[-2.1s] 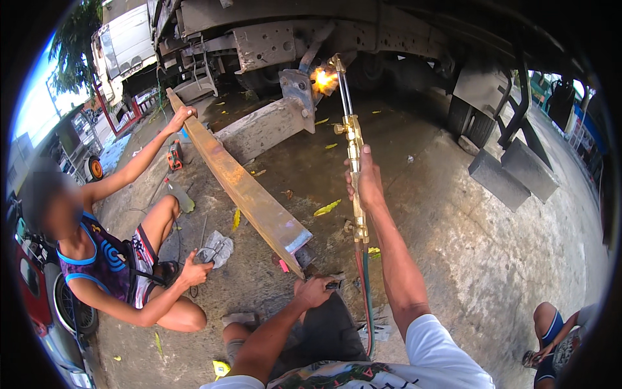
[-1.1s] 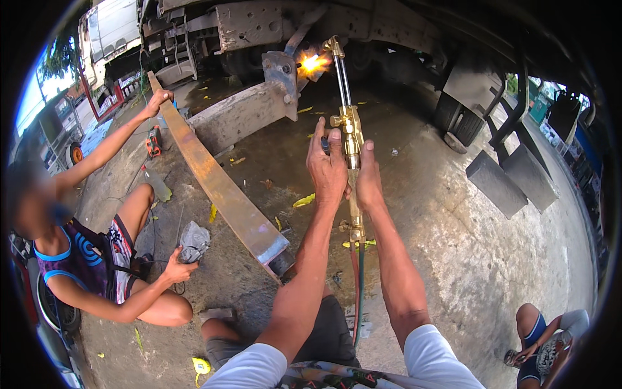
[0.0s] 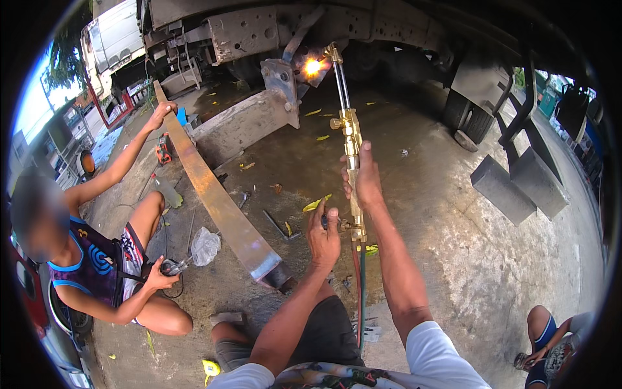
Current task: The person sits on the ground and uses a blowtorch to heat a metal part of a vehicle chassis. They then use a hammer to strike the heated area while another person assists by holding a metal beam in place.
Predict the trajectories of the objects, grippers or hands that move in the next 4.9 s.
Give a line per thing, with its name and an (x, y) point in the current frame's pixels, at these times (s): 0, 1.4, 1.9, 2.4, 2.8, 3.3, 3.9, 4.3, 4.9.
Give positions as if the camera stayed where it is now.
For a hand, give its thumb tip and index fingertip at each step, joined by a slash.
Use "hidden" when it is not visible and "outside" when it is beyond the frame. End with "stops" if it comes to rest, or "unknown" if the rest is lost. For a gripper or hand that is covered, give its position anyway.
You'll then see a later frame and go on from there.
brass cutting torch: (352, 144) (339, 146) (341, 145) (343, 146) (340, 147) (342, 148) (338, 155) stops
small black lighter: (324, 222) (330, 294) stops
left hand: (333, 210)/(319, 198) (327, 298)/(333, 288) stops
right hand: (368, 141)/(341, 163) (355, 144)/(330, 166) (356, 142)/(330, 163) (361, 143)/(334, 164) (358, 144)/(331, 167) (360, 144)/(333, 167) (354, 152)/(329, 176) (358, 148)/(332, 171) (356, 148)/(331, 171)

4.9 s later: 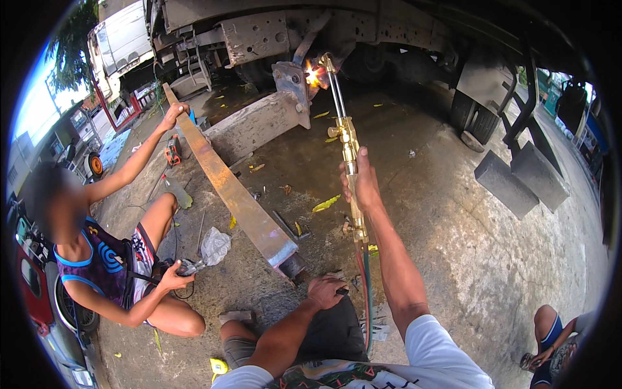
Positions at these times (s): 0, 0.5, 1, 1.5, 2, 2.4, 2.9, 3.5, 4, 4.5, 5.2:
brass cutting torch: (349, 151) (358, 145) (358, 142) (357, 140) (355, 141) (359, 138) (361, 140) (362, 140) (361, 142) (361, 147) (361, 148)
right hand: (365, 147)/(341, 170) (372, 141)/(349, 163) (370, 136)/(350, 157) (371, 133)/(348, 154) (369, 135)/(348, 155) (375, 131)/(353, 150) (375, 134)/(352, 154) (373, 133)/(355, 156) (369, 136)/(355, 158) (368, 143)/(354, 164) (370, 144)/(353, 166)

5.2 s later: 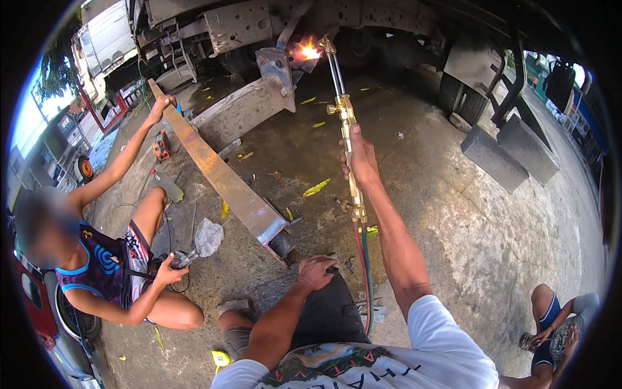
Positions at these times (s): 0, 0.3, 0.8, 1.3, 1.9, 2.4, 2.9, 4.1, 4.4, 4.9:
brass cutting torch: (348, 129) (348, 129) (348, 130) (341, 127) (350, 130) (345, 123) (336, 123) (337, 125) (342, 131) (342, 124)
small black lighter: (332, 270) (332, 269) (331, 269) (331, 269) (331, 269) (329, 269) (325, 270) (330, 268) (319, 232) (319, 221)
left hand: (330, 274)/(333, 264) (330, 276)/(334, 262) (330, 275)/(334, 262) (329, 275)/(334, 263) (330, 274)/(334, 262) (329, 274)/(333, 263) (324, 276)/(329, 263) (334, 271)/(333, 263) (320, 225)/(338, 228) (330, 212)/(344, 213)

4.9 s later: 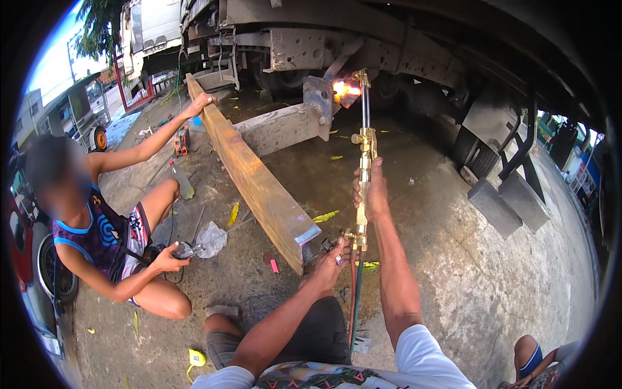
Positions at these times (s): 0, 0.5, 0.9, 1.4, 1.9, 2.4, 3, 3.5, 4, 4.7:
brass cutting torch: (366, 160) (361, 161) (360, 161) (359, 162) (359, 162) (359, 160) (368, 161) (370, 161) (366, 166) (369, 173)
small black lighter: (328, 245) (325, 240) (324, 239) (322, 236) (322, 234) (323, 233) (327, 230) (328, 230) (325, 234) (328, 240)
left hand: (340, 238)/(351, 242) (338, 234)/(346, 240) (339, 232)/(342, 239) (338, 230)/(339, 239) (338, 229)/(338, 237) (339, 228)/(339, 236) (343, 226)/(342, 234) (343, 224)/(345, 235) (339, 229)/(342, 235) (344, 236)/(346, 247)
right hand: (381, 157)/(356, 175) (378, 158)/(352, 177) (377, 159)/(350, 177) (376, 158)/(349, 176) (375, 158)/(349, 176) (375, 157)/(349, 175) (381, 157)/(357, 174) (382, 157)/(359, 174) (378, 162)/(356, 179) (383, 173)/(357, 187)

